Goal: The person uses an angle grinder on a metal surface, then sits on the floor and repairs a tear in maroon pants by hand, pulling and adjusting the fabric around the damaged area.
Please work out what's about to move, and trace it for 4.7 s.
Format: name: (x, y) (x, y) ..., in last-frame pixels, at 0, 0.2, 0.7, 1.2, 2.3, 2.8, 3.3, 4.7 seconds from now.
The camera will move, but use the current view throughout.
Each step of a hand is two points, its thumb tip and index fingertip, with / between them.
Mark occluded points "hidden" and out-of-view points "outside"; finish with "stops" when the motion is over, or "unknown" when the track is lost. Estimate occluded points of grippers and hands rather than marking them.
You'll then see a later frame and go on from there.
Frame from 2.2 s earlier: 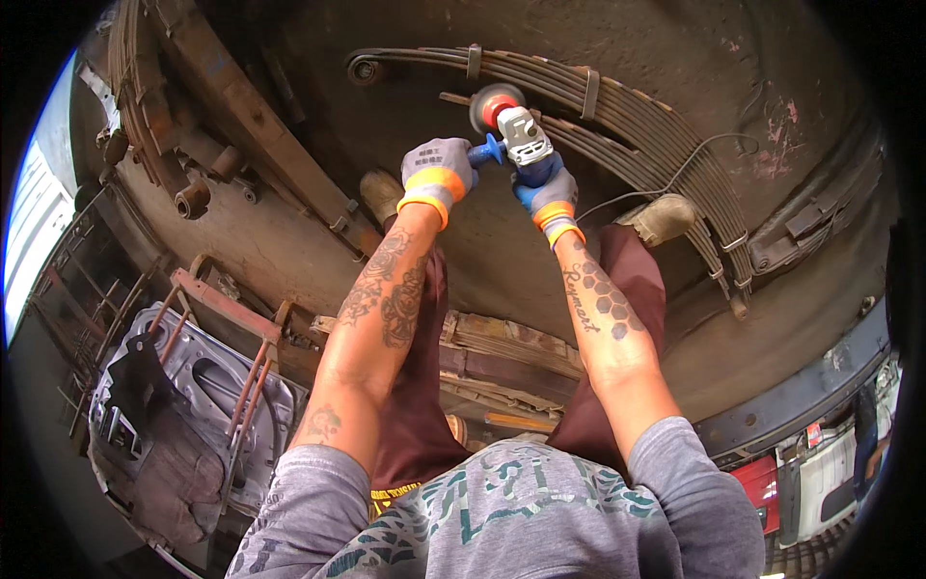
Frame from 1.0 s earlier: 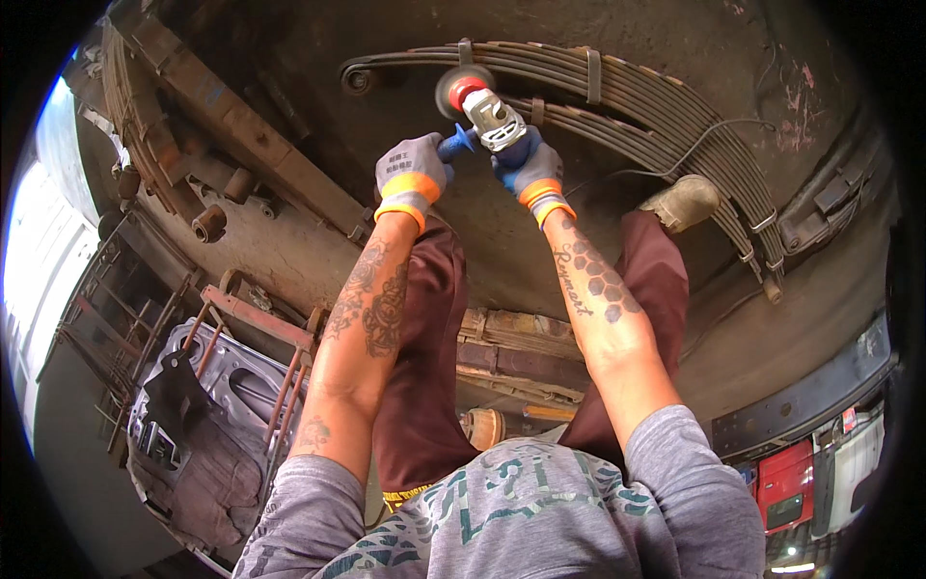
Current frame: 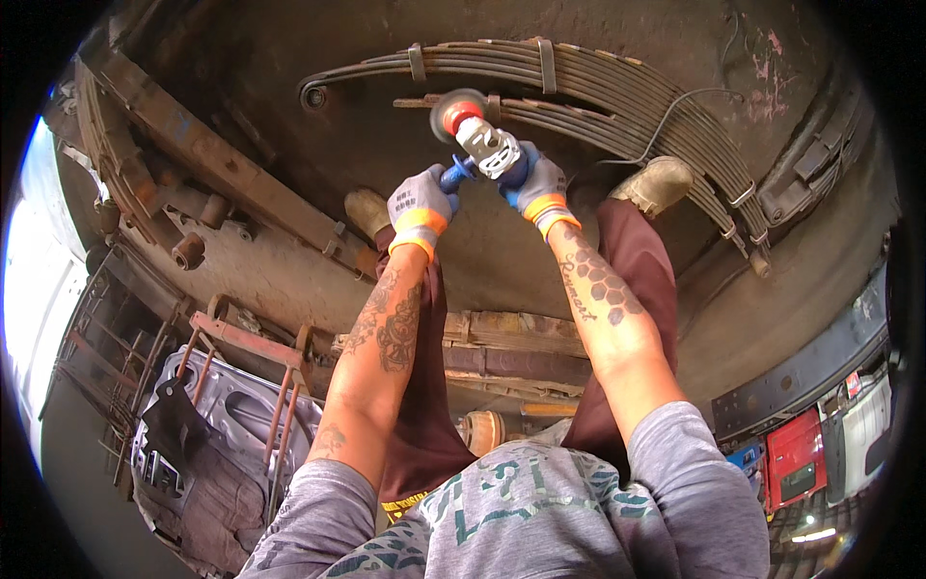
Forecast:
blue angle grinder with red wire brush: (491, 149) (499, 150) (483, 160) (463, 151) (493, 149) (456, 157) (449, 141) (436, 131)
left hand: (449, 192)/(445, 181) (455, 192)/(450, 183) (440, 202)/(437, 191) (421, 195)/(417, 182) (454, 184)/(451, 173) (434, 203)/(428, 194) (407, 191)/(406, 176) (391, 182)/(387, 166)
right hand: (499, 183)/(511, 149) (505, 183)/(518, 152) (490, 194)/(505, 165) (470, 181)/(483, 149) (502, 170)/(512, 138) (481, 184)/(481, 152) (460, 176)/(472, 145) (438, 167)/(455, 139)

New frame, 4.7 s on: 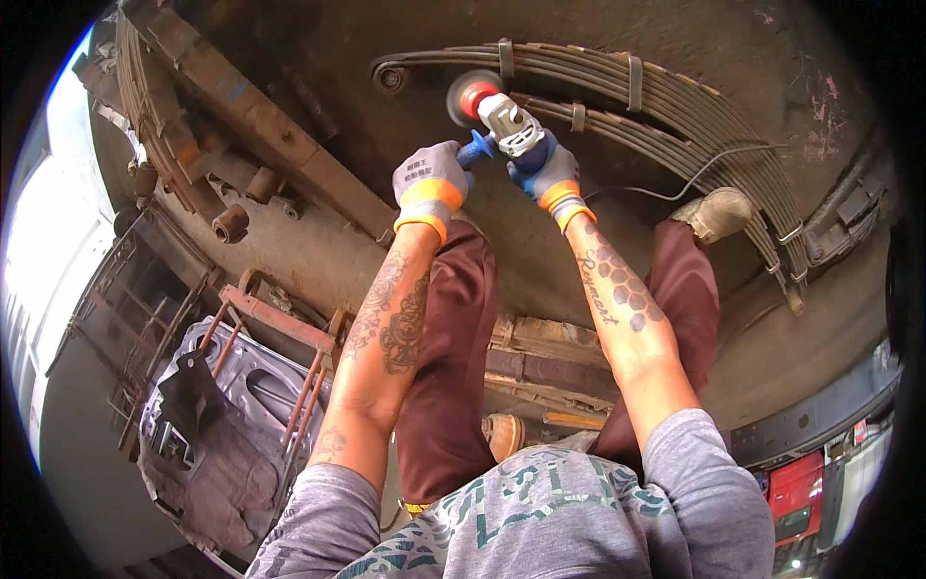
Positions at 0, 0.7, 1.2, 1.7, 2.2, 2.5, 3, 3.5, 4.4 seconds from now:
blue angle grinder with red wire brush: (512, 127) (517, 146) (484, 133) (519, 141) (541, 167) (585, 181) (620, 167) (634, 134) (620, 142)
left hand: (463, 175)/(460, 158) (475, 188)/(473, 174) (454, 180)/(449, 166) (483, 187)/(482, 174) (516, 217)/(507, 219) (566, 230)/(551, 238) (590, 217)/(584, 205) (631, 188)/(624, 183) (642, 194)/(639, 194)
right hand: (510, 165)/(528, 138) (528, 182)/(540, 148) (508, 168)/(513, 134) (540, 184)/(551, 152) (563, 202)/(573, 178) (611, 219)/(617, 189) (642, 205)/(647, 175) (673, 156)/(665, 128) (654, 151)/(638, 127)

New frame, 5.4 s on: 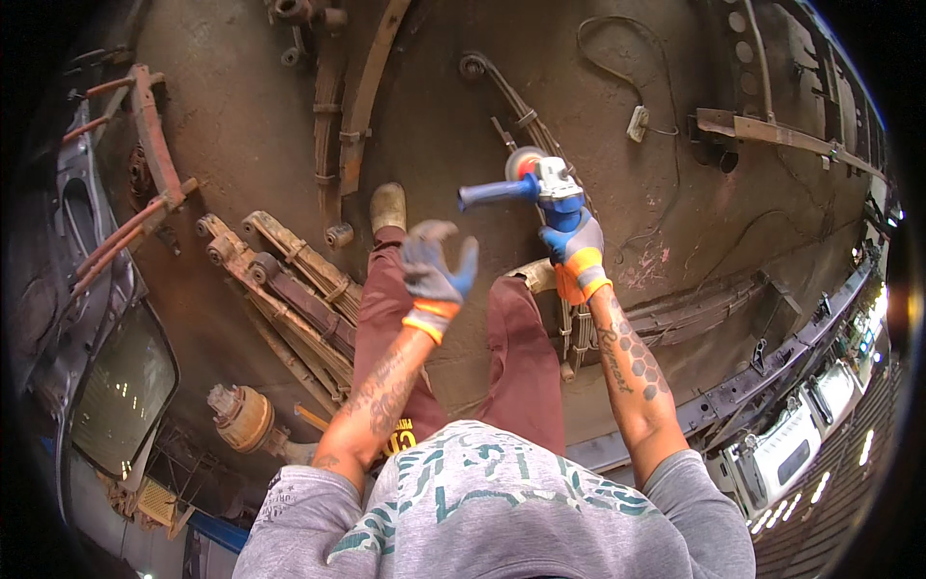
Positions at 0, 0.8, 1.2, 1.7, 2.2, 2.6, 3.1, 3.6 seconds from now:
blue angle grinder with red wire brush: (557, 195) (725, 378) (752, 425) (697, 508) (694, 509) (711, 426) (538, 449) (504, 392)
left hand: (473, 245)/(452, 229) (639, 442)/(640, 417) (647, 483)/(659, 440) (608, 524)/(607, 501) (624, 531)/(629, 517) (655, 460)/(652, 438) (529, 458)/(509, 428) (496, 422)/(486, 409)
right hand: (545, 229)/(559, 214) (701, 395)/(704, 380) (735, 431)/(731, 423) (686, 532)/(685, 521) (681, 532)/(690, 496) (604, 467)/(604, 462) (537, 478)/(532, 477) (585, 472)/(584, 467)

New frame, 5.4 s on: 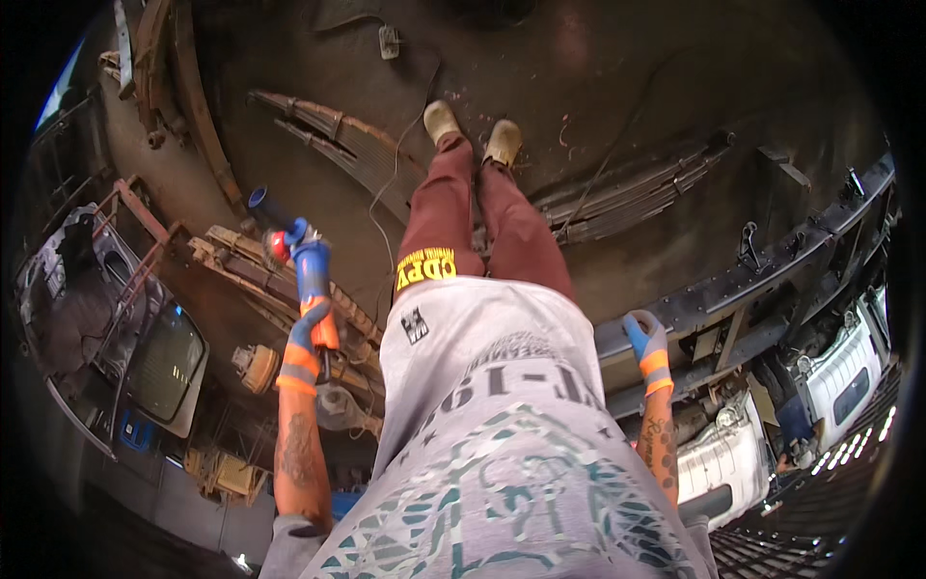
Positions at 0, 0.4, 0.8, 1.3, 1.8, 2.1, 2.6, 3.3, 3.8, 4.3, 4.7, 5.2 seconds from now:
blue angle grinder with red wire brush: (310, 268) (327, 249) (354, 273) (418, 240) (423, 256) (421, 257) (436, 237) (440, 250) (448, 253) (438, 252) (451, 252) (459, 251)
left hand: (318, 306)/(326, 309) (348, 285)/(347, 290) (379, 305)/(377, 312) (441, 276)/(442, 281) (446, 282)/(448, 290) (446, 279)/(448, 287) (462, 258)/(464, 267) (467, 270)/(470, 280) (471, 274)/(472, 283) (462, 274)/(462, 281) (474, 274)/(475, 281) (485, 269)/(484, 275)
right hand: (626, 318)/(628, 314) (675, 255)/(675, 250) (669, 195)/(669, 196) (571, 68)/(573, 81) (566, 110)/(571, 110) (557, 108)/(574, 112) (555, 121)/(556, 113) (610, 44)/(609, 39) (577, 115)/(591, 117) (606, 54)/(615, 58) outside (559, 86)/(548, 82)

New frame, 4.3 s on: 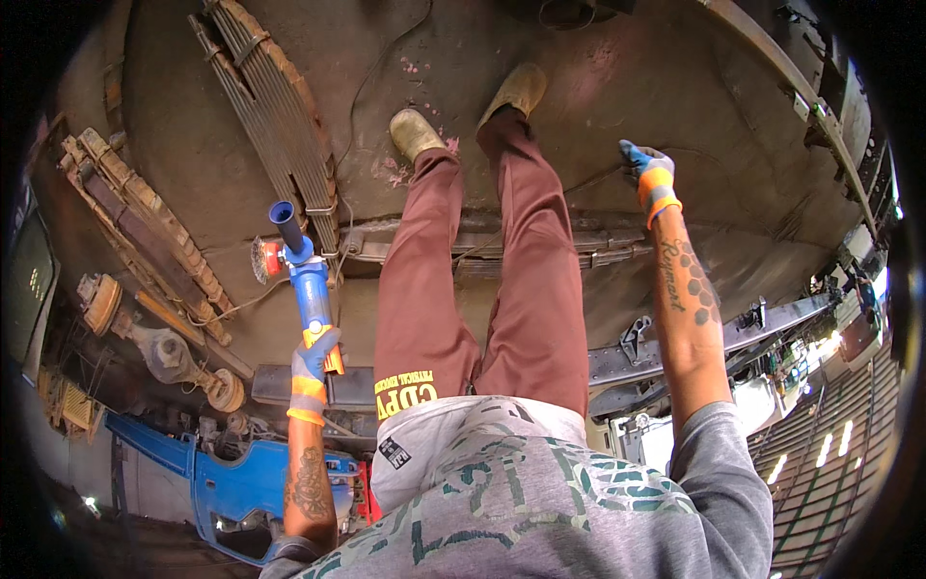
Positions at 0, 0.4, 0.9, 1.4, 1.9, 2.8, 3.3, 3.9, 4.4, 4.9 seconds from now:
blue angle grinder with red wire brush: (311, 289) (326, 290) (337, 291) (337, 297) (331, 290) (340, 294) (332, 274) (282, 172) (289, 60) (293, 38)
left hand: (334, 332)/(332, 332) (348, 331)/(345, 331) (362, 329)/(358, 330) (363, 335)/(360, 338) (357, 333)/(355, 336) (364, 333)/(361, 335) (356, 309)/(353, 313) (316, 209)/(305, 218) (315, 88)/(301, 93) (281, 92)/(277, 90)
right hand: (620, 139)/(625, 148) (719, 103)/(728, 119) (547, 144)/(536, 130) (528, 167)/(520, 163) (505, 162)/(507, 158) (630, 117)/(632, 122) (588, 135)/(568, 139) (615, 59)/(564, 46) (745, 41)/outside (753, 134)/(734, 92)

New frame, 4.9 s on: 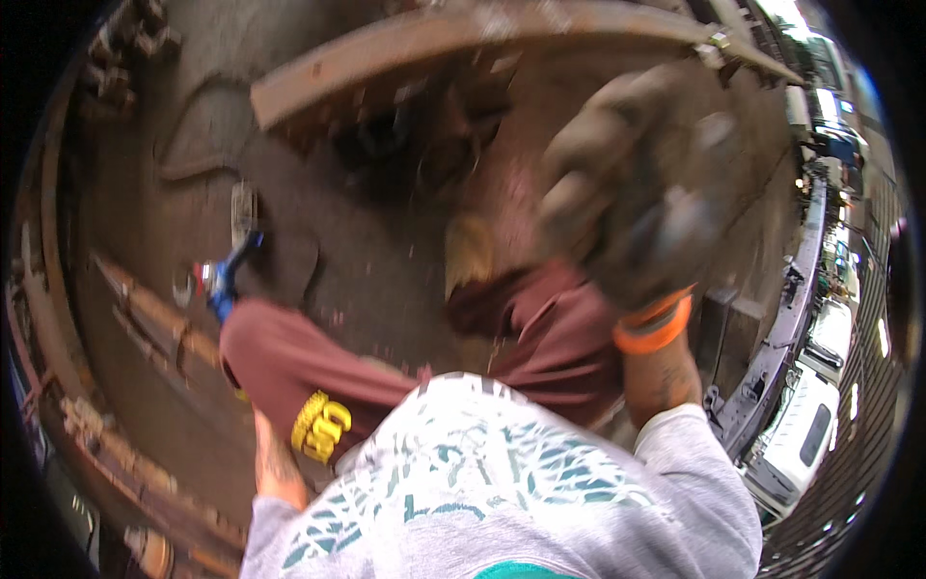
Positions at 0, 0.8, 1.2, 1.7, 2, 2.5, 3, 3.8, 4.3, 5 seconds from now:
blue angle grinder with red wire brush: (220, 289) (211, 282) (221, 285) (242, 292) stops
left hand: (229, 352)/(226, 350) (225, 382)/(219, 375) (350, 277)/(344, 260) (522, 336)/(524, 330) (525, 341)/(526, 331) (527, 336)/(521, 326) (535, 336)/(524, 328) (508, 300)/(514, 296) (436, 211)/(439, 218) (525, 339)/(523, 331)
right hand: (723, 135)/(668, 89) (654, 219)/(614, 183) (555, 314)/(560, 278) (559, 319)/(571, 285) stops

